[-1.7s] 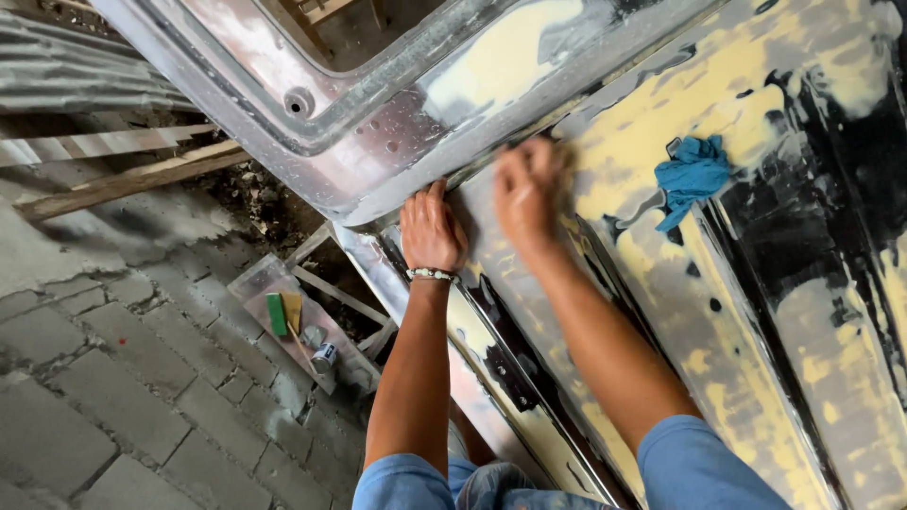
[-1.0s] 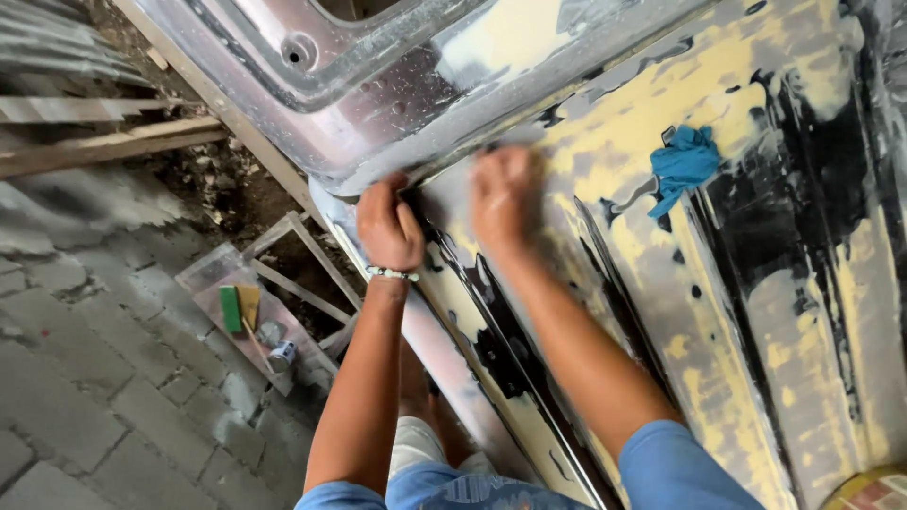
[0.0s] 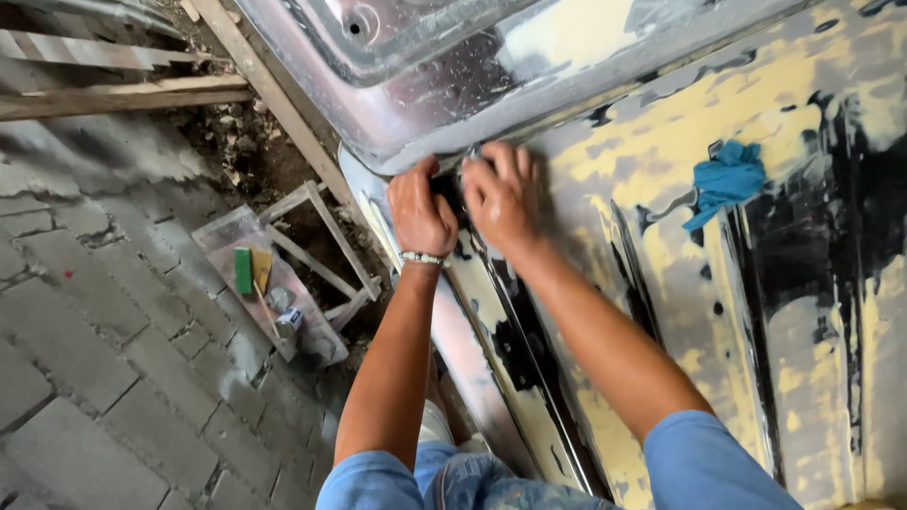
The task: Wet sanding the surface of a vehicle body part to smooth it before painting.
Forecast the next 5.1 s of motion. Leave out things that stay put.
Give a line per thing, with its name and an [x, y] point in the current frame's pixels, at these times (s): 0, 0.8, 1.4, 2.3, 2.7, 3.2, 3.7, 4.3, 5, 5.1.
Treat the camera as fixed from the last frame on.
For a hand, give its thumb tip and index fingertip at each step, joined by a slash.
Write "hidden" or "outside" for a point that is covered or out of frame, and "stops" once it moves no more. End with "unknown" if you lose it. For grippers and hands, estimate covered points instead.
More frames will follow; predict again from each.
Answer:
small black sanding block: [479, 162] [454, 176] [461, 191] [465, 199] [480, 205] [477, 212] [475, 220] [470, 213] [468, 225] [483, 255]
left hand: [433, 200]/[432, 163] [440, 197]/[434, 163] [447, 185]/[443, 166] [450, 189]/[444, 174] [464, 187]/[452, 177] [452, 212]/[449, 173] [456, 206]/[443, 172] [451, 211]/[435, 167] [441, 210]/[421, 170] [429, 209]/[424, 168]
right hand: [463, 193]/[461, 186] [474, 207]/[460, 179] [472, 221]/[460, 199] [467, 226]/[459, 207] [484, 225]/[475, 203] [497, 252]/[489, 228] [482, 238]/[472, 213] [485, 237]/[465, 216] [486, 250]/[467, 226] [488, 263]/[471, 243]

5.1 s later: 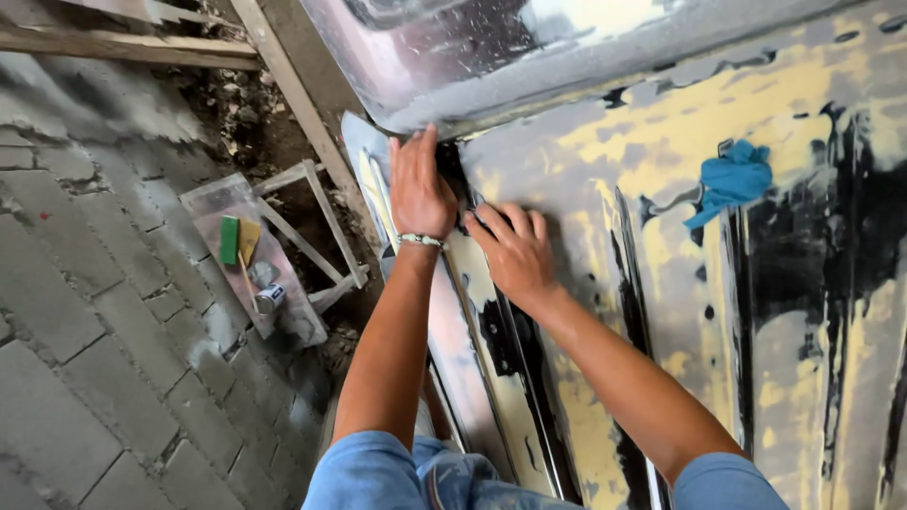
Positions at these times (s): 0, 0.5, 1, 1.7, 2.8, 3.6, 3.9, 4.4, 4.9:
small black sanding block: [479, 221] [460, 150] [484, 204] [501, 182] [504, 149] [527, 192] [525, 180] [513, 169] [507, 220]
folded gray sandpaper: hidden [453, 146] [479, 201] hidden [501, 143] [525, 188] [521, 176] [510, 164] [502, 215]
left hand: [429, 166]/[429, 120] [440, 153]/[432, 119] [444, 169]/[448, 128] [455, 164]/[460, 127] [458, 161]/[460, 125] [474, 167]/[476, 129] [476, 167]/[478, 126] [469, 172]/[476, 133] [469, 161]/[476, 124]
right hand: [483, 230]/[468, 207] [475, 181]/[455, 152] [489, 213]/[473, 191] [498, 184]/[485, 158] [486, 172]/[486, 147] [505, 202]/[507, 178] [508, 202]/[507, 180] [502, 187]/[489, 167] [497, 228]/[489, 210]

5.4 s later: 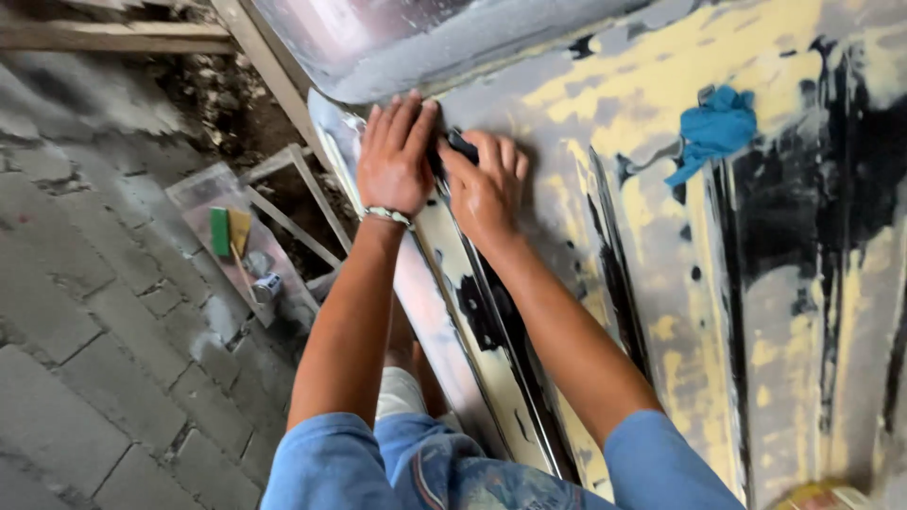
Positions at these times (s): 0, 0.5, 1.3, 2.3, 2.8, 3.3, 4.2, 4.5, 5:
small black sanding block: [462, 146] [471, 196] [488, 137] [503, 182] [494, 166] [500, 174] [506, 175] [509, 204] [491, 151]
folded gray sandpaper: [458, 142] [466, 192] [483, 133] [499, 177] [490, 161] [496, 169] [502, 172] [505, 199] [487, 146]
left hand: [429, 136]/[433, 96] [418, 135]/[427, 94] [425, 143]/[432, 103] [442, 141]/[432, 101] [442, 141]/[432, 102] [444, 141]/[433, 96] [444, 141]/[430, 92] [441, 142]/[425, 92] [449, 149]/[431, 100]
right hand: [459, 174]/[447, 153] [458, 201]/[447, 183] [474, 163]/[464, 142] [481, 192]/[479, 179] [477, 180]/[479, 160] [479, 179]/[477, 171] [483, 182]/[483, 172] [487, 200]/[484, 187] [470, 157]/[470, 147]

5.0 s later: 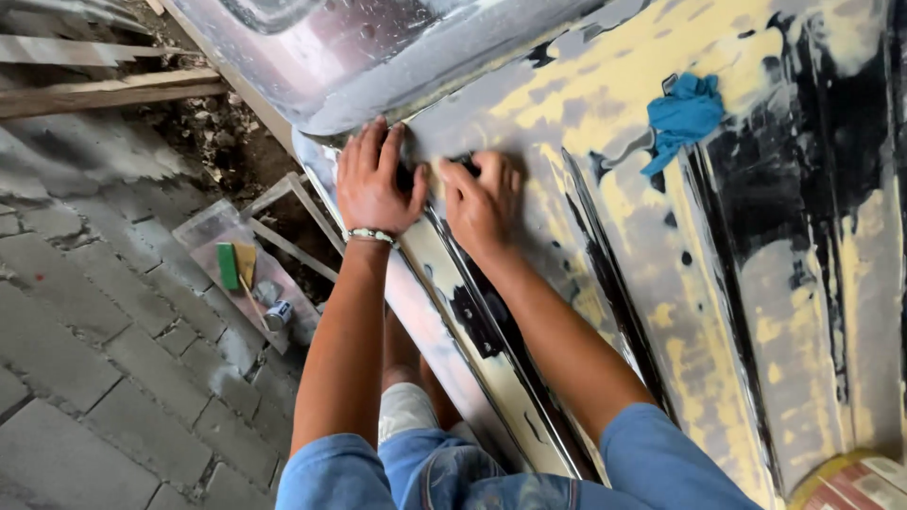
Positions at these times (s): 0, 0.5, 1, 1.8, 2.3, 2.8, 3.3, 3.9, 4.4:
small black sanding block: [466, 167] [480, 174] [485, 211] [529, 152] [530, 162] [559, 148] [559, 144] [565, 107] [552, 180]
folded gray sandpaper: [462, 163] [474, 170] [480, 207] [523, 147] [526, 157] [555, 143] [555, 140] [561, 101] [548, 175]
left hand: [425, 169]/[402, 126] [426, 173]/[400, 129] [432, 177]/[397, 125] [479, 211]/[464, 152] [479, 204]/[465, 142] [491, 185]/[478, 143] [489, 170]/[488, 122] stops
right hand: [447, 175]/[446, 165] [461, 190]/[459, 181] [474, 212]/[472, 199] [512, 155]/[513, 144] [518, 160]/[517, 151] [528, 159]/[528, 152] [531, 148]/[534, 141] [540, 109]/[541, 105] [529, 178]/[530, 172]

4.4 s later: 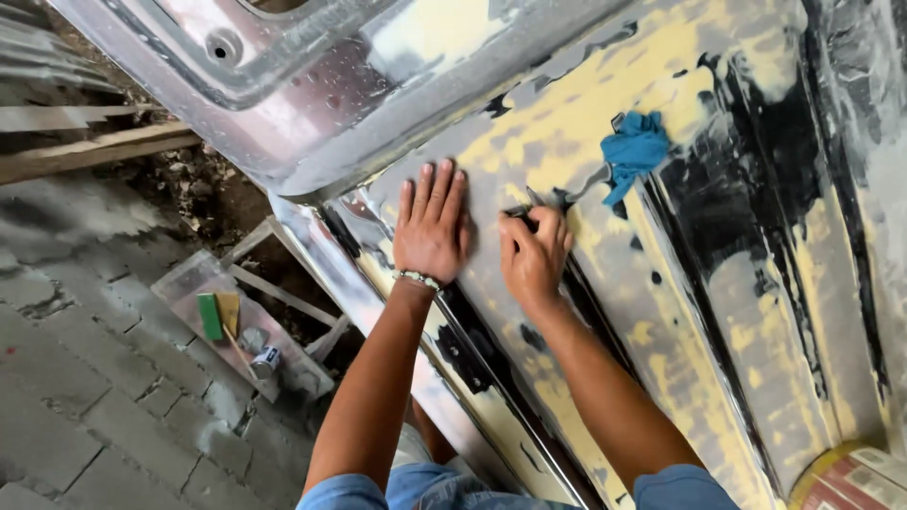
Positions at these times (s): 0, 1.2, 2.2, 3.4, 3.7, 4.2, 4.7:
small black sanding block: [523, 218] [559, 272] [570, 283] stops
folded gray sandpaper: [519, 214] [555, 267] [566, 279] stops
left hand: [463, 219]/[460, 172] [471, 217]/[456, 164] [500, 297]/[498, 272] [534, 316]/[530, 263] [520, 234]/[492, 177] [479, 195]/[436, 147] [439, 220]/[377, 183]
right hand: [501, 218]/[501, 212] [540, 284]/[539, 272] [551, 285]/[554, 271] stops

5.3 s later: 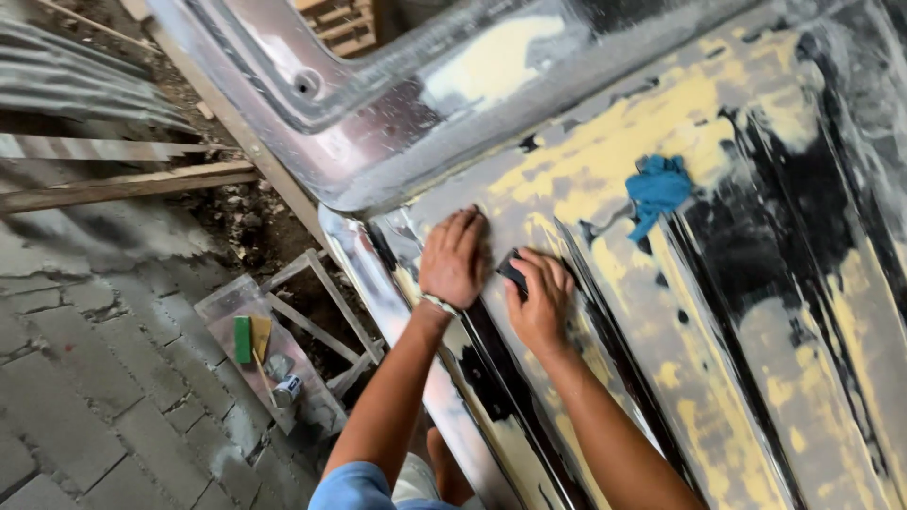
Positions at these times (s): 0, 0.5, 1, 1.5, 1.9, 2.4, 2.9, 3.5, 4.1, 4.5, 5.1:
small black sanding block: [516, 272] [557, 218] [538, 220] [498, 241] [527, 241] [518, 244] [539, 238] [486, 241] [492, 245] [492, 239] [486, 238]
folded gray sandpaper: [512, 269] [552, 213] [532, 220] [493, 241] [506, 242] [495, 244] [484, 238] stops
left hand: [476, 253]/[473, 213] [566, 277]/[539, 235] [480, 232]/[472, 191] [488, 240]/[476, 212] [483, 240]/[478, 230] [480, 249]/[481, 236] [476, 242]/[475, 214] [464, 236]/[472, 220] [468, 236]/[473, 226] [468, 231]/[473, 222] [476, 233]/[473, 221]
right hand: [506, 279]/[514, 260] [551, 226]/[558, 211] [554, 205]/[544, 193] [508, 235]/[505, 222] [534, 245]/[543, 221] [522, 258]/[523, 222] [532, 257]/[540, 230] [482, 261]/[493, 239] [481, 262]/[497, 239] [484, 261]/[500, 237] [475, 246]/[496, 231]

